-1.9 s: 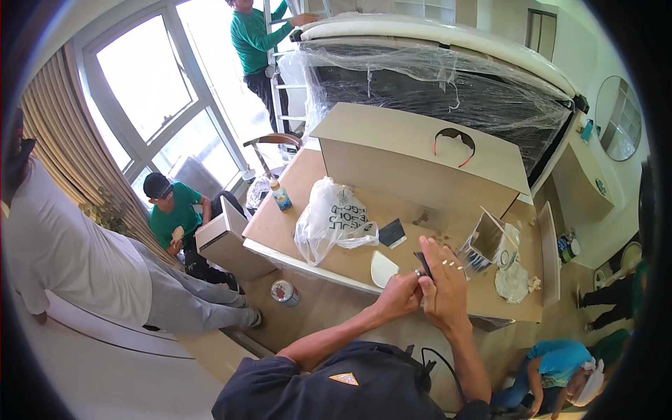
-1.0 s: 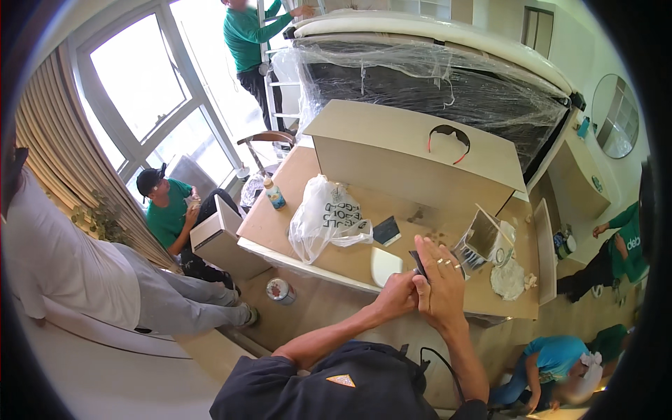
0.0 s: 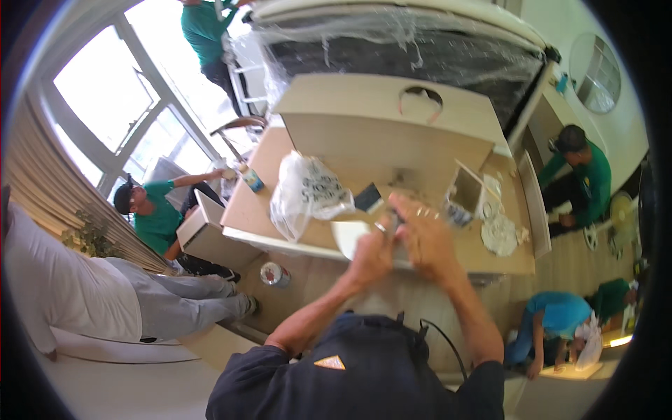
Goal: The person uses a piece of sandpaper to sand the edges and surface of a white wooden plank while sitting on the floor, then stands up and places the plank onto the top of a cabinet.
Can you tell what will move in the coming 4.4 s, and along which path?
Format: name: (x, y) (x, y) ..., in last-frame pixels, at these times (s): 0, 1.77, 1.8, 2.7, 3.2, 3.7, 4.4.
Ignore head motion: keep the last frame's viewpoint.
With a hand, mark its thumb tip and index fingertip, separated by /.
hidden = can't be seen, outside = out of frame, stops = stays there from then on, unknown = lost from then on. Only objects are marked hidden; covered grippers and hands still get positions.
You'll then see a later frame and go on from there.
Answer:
thin white panel: (355, 240) (402, 294) (410, 293) (518, 312) (592, 281) (595, 280) (610, 260)
dark sandpaper piece: (396, 217) (422, 263) (430, 265) (555, 316) (594, 315) hidden hidden
left hand: (393, 236)/(389, 225) (419, 272)/(418, 264) (425, 273)/(424, 266) (534, 331)/(538, 327) (597, 270)/(595, 270) (600, 281)/(600, 279) (611, 258)/(613, 255)
right hand: (399, 230)/(397, 198) (432, 267)/(436, 244) (433, 270)/(440, 245) (553, 319)/(566, 300) (604, 317)/(605, 308) (608, 277)/(616, 268) (619, 263)/(625, 257)

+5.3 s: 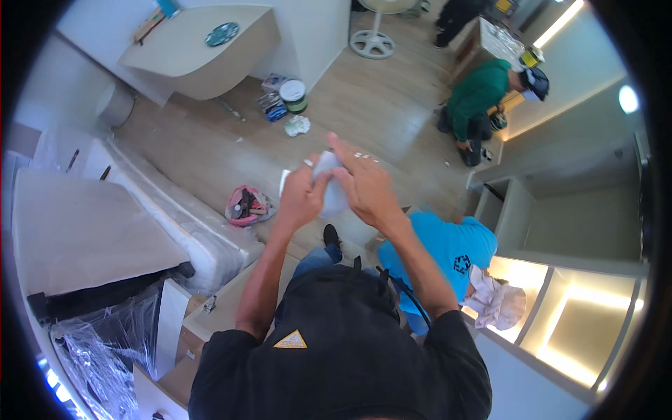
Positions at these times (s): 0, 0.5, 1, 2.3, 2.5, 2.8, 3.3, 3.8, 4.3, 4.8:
thin white panel: (323, 189) (222, 183) (175, 235) (248, 271) (247, 271) (206, 225) (187, 237) (179, 236) (193, 263) (178, 255)
dark sandpaper piece: hidden (228, 140) (140, 198) (195, 262) (192, 256) (168, 222) (146, 212) (58, 96) (142, 238) (155, 234)
left hand: (327, 171)/(329, 164) (219, 170)/(214, 164) (166, 191)/(166, 196) (210, 239)/(208, 247) (209, 238)/(206, 246) (183, 223)/(178, 234) (162, 205)/(155, 215) (173, 245)/(174, 253) (162, 228)/(158, 236) (177, 260)/(181, 265)
right hand: (335, 171)/(334, 136) (224, 130)/(216, 128) (140, 192)/(133, 198) (197, 256)/(185, 275) (194, 251)/(182, 269) (175, 217)/(160, 239) (151, 208)/(134, 225) (48, 93)/(43, 99) (150, 237)/(128, 253) (160, 227)/(149, 243)

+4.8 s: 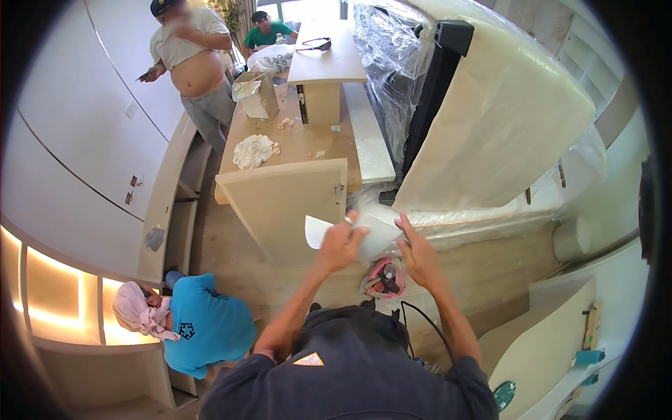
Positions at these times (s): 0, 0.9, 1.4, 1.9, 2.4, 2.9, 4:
thin white panel: (364, 233) (336, 219) (334, 287) (328, 327) (309, 378) (301, 413) (331, 380)
dark sandpaper piece: (402, 230) (405, 224) (353, 234) (329, 276) hidden hidden (301, 357)
left hand: (362, 229)/(358, 226) (323, 208)/(321, 198) (324, 274)/(314, 267) (313, 319)/(301, 309) (300, 342)/(284, 341) (292, 383)/(281, 382) (331, 336)/(319, 334)
right hand: (400, 242)/(403, 216) (404, 216)/(397, 198) (340, 248)/(328, 225) (322, 289)/(302, 273) (295, 356)/(267, 348) (283, 400)/(256, 394) (305, 361)/(279, 360)

